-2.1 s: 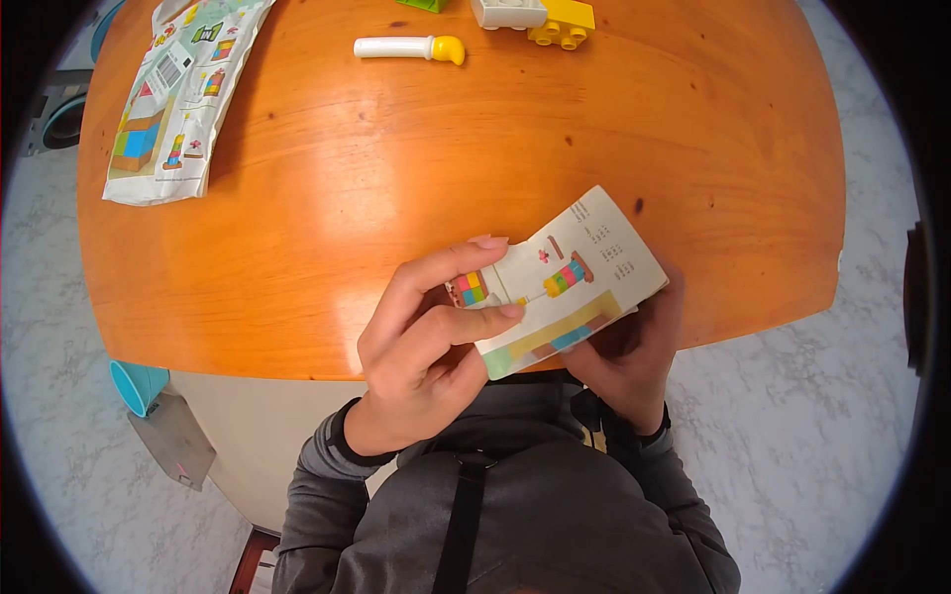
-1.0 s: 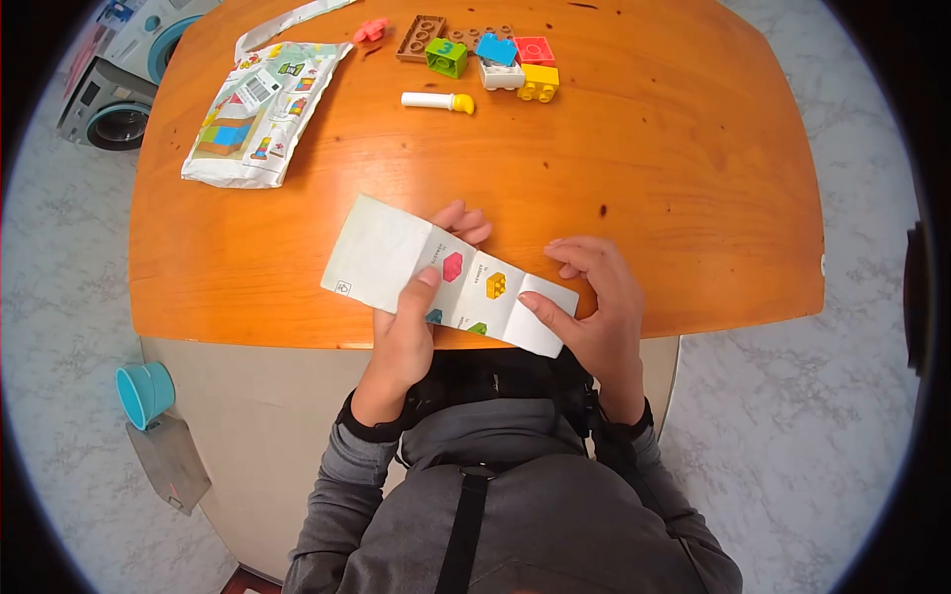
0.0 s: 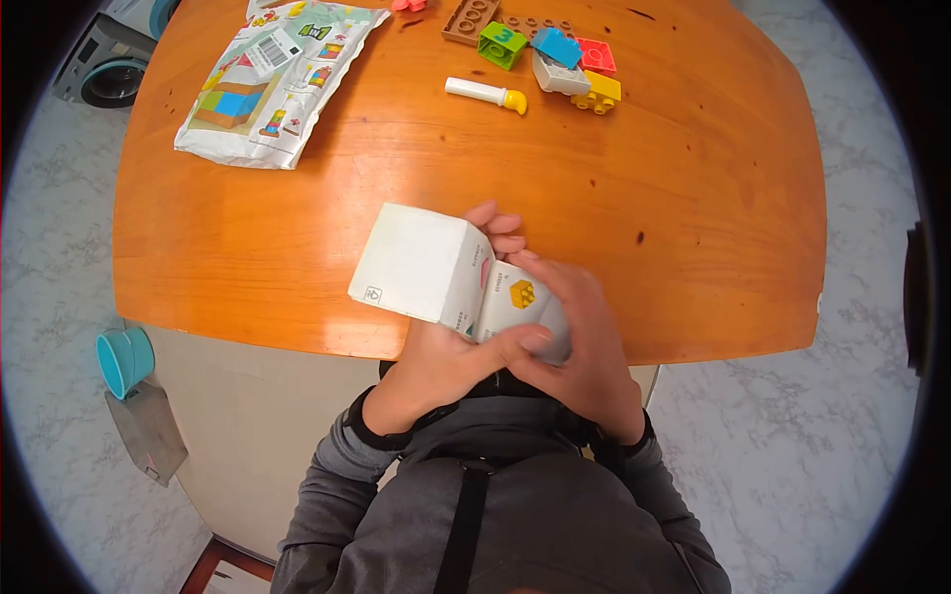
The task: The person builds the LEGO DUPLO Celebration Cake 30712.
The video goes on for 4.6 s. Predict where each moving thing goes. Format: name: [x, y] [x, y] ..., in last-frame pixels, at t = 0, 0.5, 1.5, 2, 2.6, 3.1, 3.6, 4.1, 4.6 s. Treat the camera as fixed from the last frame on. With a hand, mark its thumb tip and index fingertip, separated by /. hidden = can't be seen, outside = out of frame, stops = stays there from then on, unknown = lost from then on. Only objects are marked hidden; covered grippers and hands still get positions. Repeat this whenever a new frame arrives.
paper instruction leaflet: [464, 279] [481, 288] [483, 248] [477, 250] [535, 249] [585, 249] [585, 257] [623, 259] [730, 178]
left hand: [542, 326]/[487, 200] [558, 376]/[501, 205] [517, 341]/[496, 249] [499, 350]/[477, 255] [472, 309]/[426, 177] [543, 356]/[518, 219] [558, 359]/[530, 213] [553, 333]/[553, 222] [558, 326]/[569, 255]
right hand: [503, 350]/[523, 254] [525, 367]/[546, 258] [599, 300]/[573, 259] [590, 306]/[583, 260] [664, 289]/[663, 253] [746, 285]/[767, 259] [696, 327]/[735, 296] [704, 306]/[726, 278] [801, 118]/[800, 105]

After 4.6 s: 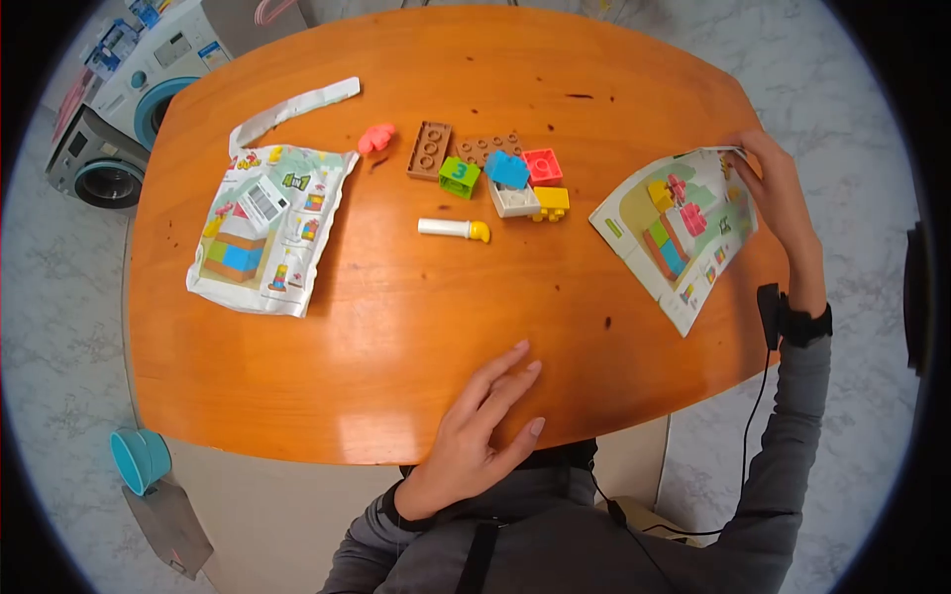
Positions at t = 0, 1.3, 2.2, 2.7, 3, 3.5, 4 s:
paper instruction leaflet: [681, 230] [593, 104] stops
blue square brick: [507, 169] [507, 169] [518, 221] [528, 222] [524, 222] [566, 229] [561, 286]
brown 2x4 plate: [429, 150] [429, 150] [429, 150] [434, 215] [436, 217] [439, 222] [438, 228]
brown 2x4 plate: [487, 148] hidden [490, 183] [497, 178] stops
white curved brick: [514, 200] [514, 200] [514, 200] [533, 261] [531, 262] [550, 226] [550, 226]
coral red square brick: [541, 165] hidden hidden hidden hidden [566, 184] [553, 185]
pink flower piece: [376, 140] [376, 140] [376, 140] [405, 150] [423, 157] [423, 173] [418, 175]
left hand: [536, 415]/[535, 361] [533, 411]/[538, 389] [486, 434]/[496, 392] [438, 169]/[411, 119] [459, 206]/[451, 168] [432, 244]/[439, 186] [404, 254]/[414, 204]
right hand: [733, 152]/[730, 139] [398, 161]/[380, 131] [496, 212]/[476, 156] [511, 253]/[499, 172] [507, 254]/[497, 173] [553, 272]/[551, 203] [563, 321]/[546, 271]

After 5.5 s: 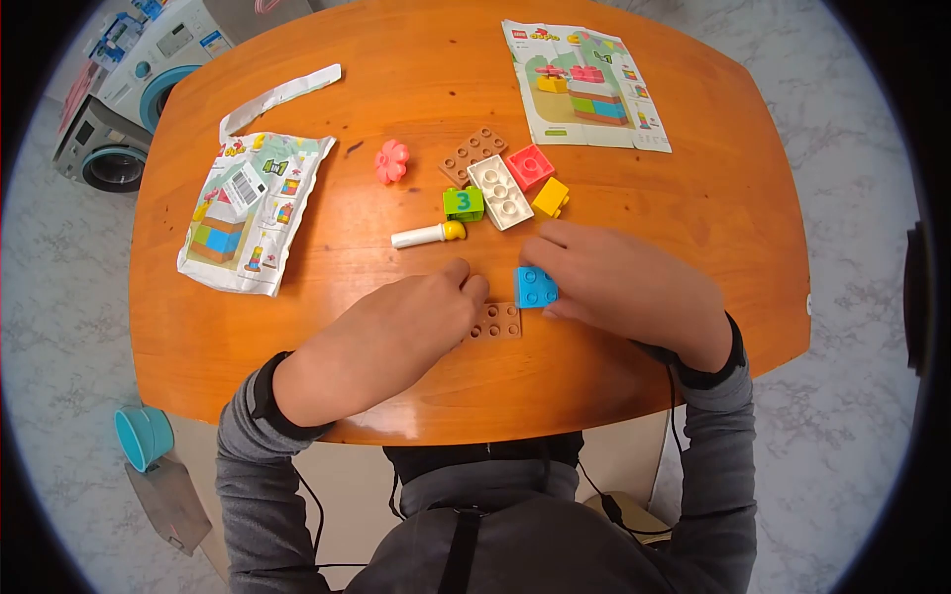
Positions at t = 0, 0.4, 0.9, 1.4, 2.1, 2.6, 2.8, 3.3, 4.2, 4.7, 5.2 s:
blue square brick: [536, 287] [504, 323] [499, 325] [494, 327] hidden hidden hidden [506, 325] stops
green brick with number 3: [464, 203] [464, 203] [464, 203] [464, 203] [474, 204] [479, 226] [484, 228] [476, 325] [479, 326] [478, 326] [470, 331]
brown 2x4 plate: [492, 321] [479, 327] [476, 331] [475, 329] [459, 323] [456, 323] [456, 324] hidden hidden hidden hidden
left hand: [449, 336]/[458, 298] [452, 322]/[457, 304] [448, 333]/[460, 299] [443, 319]/[455, 305] [457, 219]/[463, 178] [460, 243]/[465, 207] [468, 250]/[473, 211] [468, 345]/[483, 282] [435, 337]/[470, 298] [453, 349]/[470, 296] [468, 347]/[472, 298]
right hand: [556, 301]/[547, 269] [539, 317]/[528, 307] [534, 324]/[525, 313] [540, 332]/[524, 316] [533, 334]/[534, 329] [538, 338]/[536, 328] [537, 335]/[534, 323] [536, 310]/[538, 311] [537, 319]/[528, 303] [529, 333]/[524, 303] [524, 334]/[519, 301]

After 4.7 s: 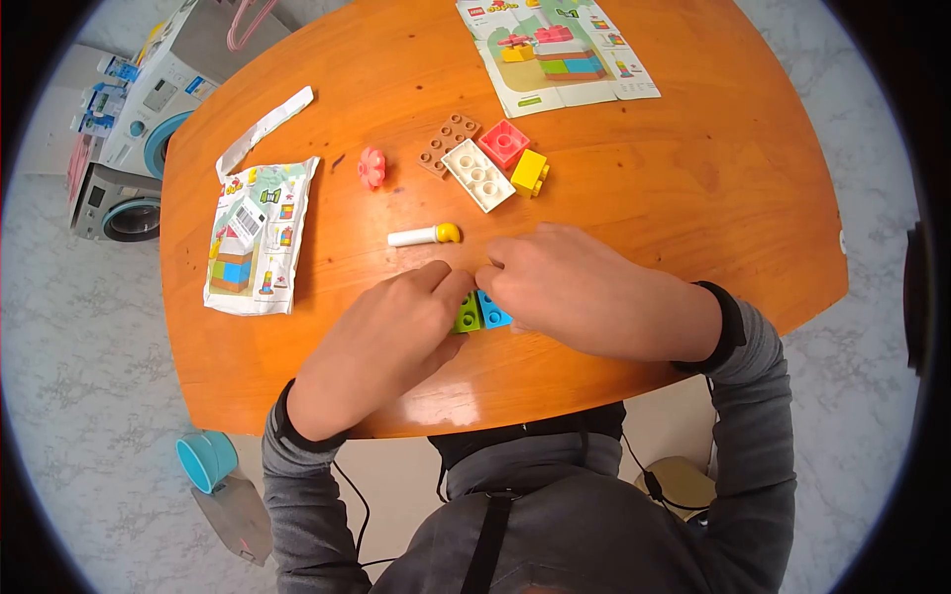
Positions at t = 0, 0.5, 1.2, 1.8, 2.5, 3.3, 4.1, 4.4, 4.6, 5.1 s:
blue square brick: [495, 309] [494, 309] [500, 306] [500, 306] [518, 321] [489, 316] hidden hidden hidden hidden
brown 2x4 plate: [447, 143] [447, 143] [447, 143] [447, 143] [447, 143] [523, 236] hidden hidden hidden hidden
left hand: [449, 338]/[456, 285] [461, 335]/[456, 286] [460, 335]/[456, 292] [457, 343]/[463, 287] [459, 327]/[468, 312] [454, 318]/[448, 278] [450, 317]/[449, 304] [439, 325]/[441, 315] [445, 343]/[449, 330] [462, 346]/[468, 340]
right hand: [524, 312]/[513, 283] [519, 314]/[507, 282] [521, 301]/[497, 279] [521, 317]/[499, 286] [476, 117]/[460, 106] [557, 250]/[527, 198] [523, 313]/[499, 278] [517, 317]/[502, 284] [518, 315]/[509, 288] [521, 274]/[490, 241]

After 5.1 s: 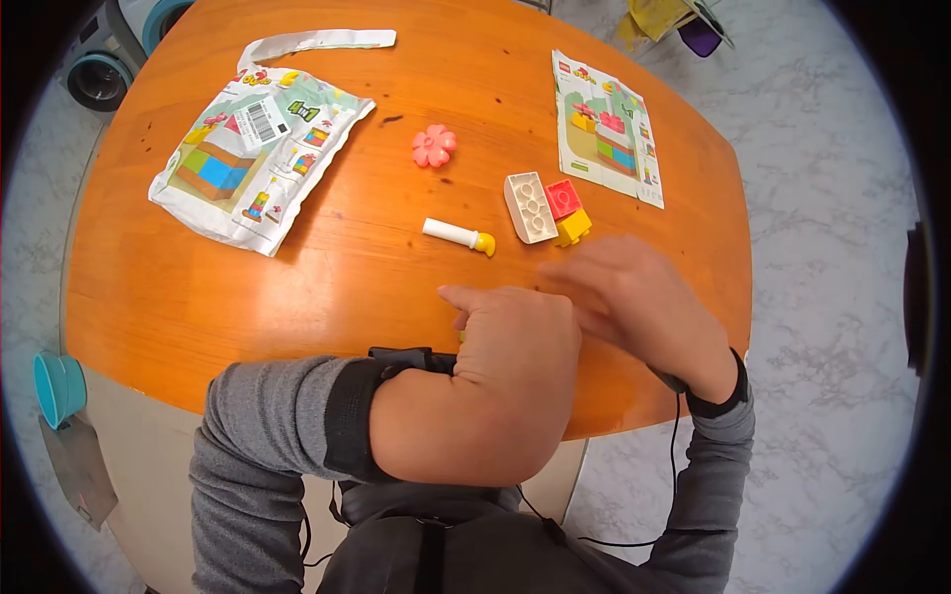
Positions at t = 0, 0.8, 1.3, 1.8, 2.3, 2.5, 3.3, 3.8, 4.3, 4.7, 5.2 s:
white curved brick: [529, 206] [606, 236] [541, 319] [549, 331] hidden hidden hidden [504, 326] [541, 326] [526, 326] [501, 332]
coral red square brick: [562, 199] [562, 199] [562, 199] [562, 199] [562, 199] [562, 199] [562, 199] [562, 199] [567, 196] [584, 206] [543, 338]
left hand: [486, 359]/[495, 354] [506, 320]/[510, 305] [500, 274]/[493, 243] [495, 269]/[497, 261] [498, 274]/[487, 261] [509, 273]/[492, 250] [504, 314]/[530, 276] [480, 317]/[504, 254] [504, 368]/[521, 294] [496, 350]/[503, 296] [488, 353]/[499, 300]
right hand: [568, 308]/[556, 270] [600, 275]/[613, 146] [531, 370]/[537, 270] [515, 359]/[542, 280] [495, 352]/[542, 316] [492, 350]/[535, 314] [489, 352]/[493, 305] [497, 344]/[510, 286] [563, 195]/[586, 171] [581, 215]/[588, 173] [557, 364]/[559, 307]

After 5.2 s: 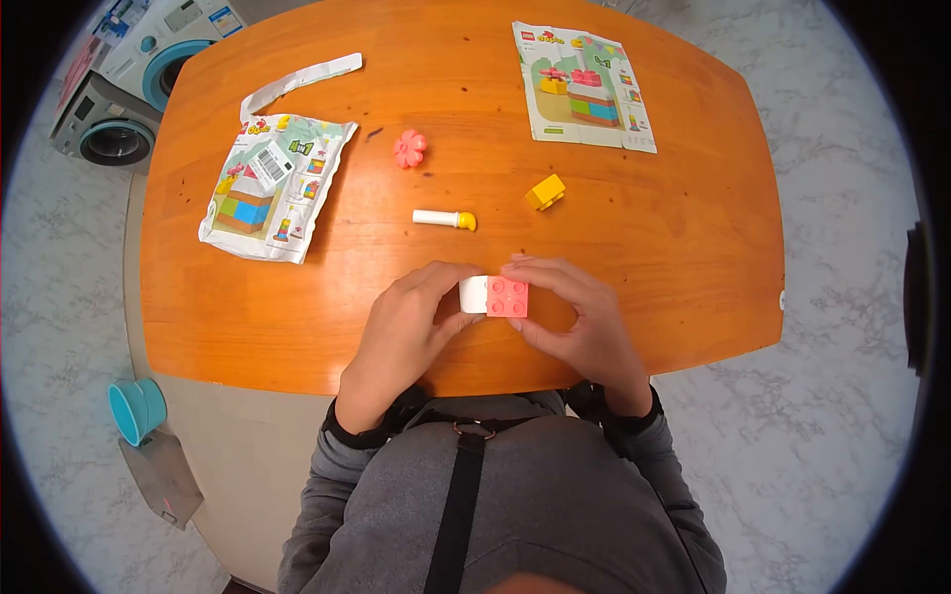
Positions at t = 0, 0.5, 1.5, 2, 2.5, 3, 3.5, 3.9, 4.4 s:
white curved brick: [475, 296] [473, 297] [483, 297] [473, 297] [472, 297] [475, 298] [495, 299] [492, 302] [490, 304]
coral red square brick: [507, 297] [502, 298] [521, 284] [501, 299] [498, 299] [499, 300] [499, 299] [492, 302] [501, 302]
white toy candle with yellow flame: [444, 220] [444, 220] [444, 220] [444, 220] [444, 220] [444, 220] [453, 211] [472, 286] [488, 312]
left hand: [470, 313]/[472, 269] [468, 311]/[471, 273] [471, 315]/[470, 271] [468, 315]/[469, 271] [470, 313]/[469, 272] [418, 282]/[428, 245] [430, 224]/[435, 204] [484, 294]/[477, 262] [482, 316]/[486, 287]
right hand: [521, 318]/[509, 271] [515, 320]/[504, 273] [510, 308]/[517, 256] [515, 315]/[496, 276] [514, 314]/[492, 277] [516, 315]/[493, 277] [514, 321]/[517, 256] [507, 322]/[507, 265] [505, 321]/[506, 269]

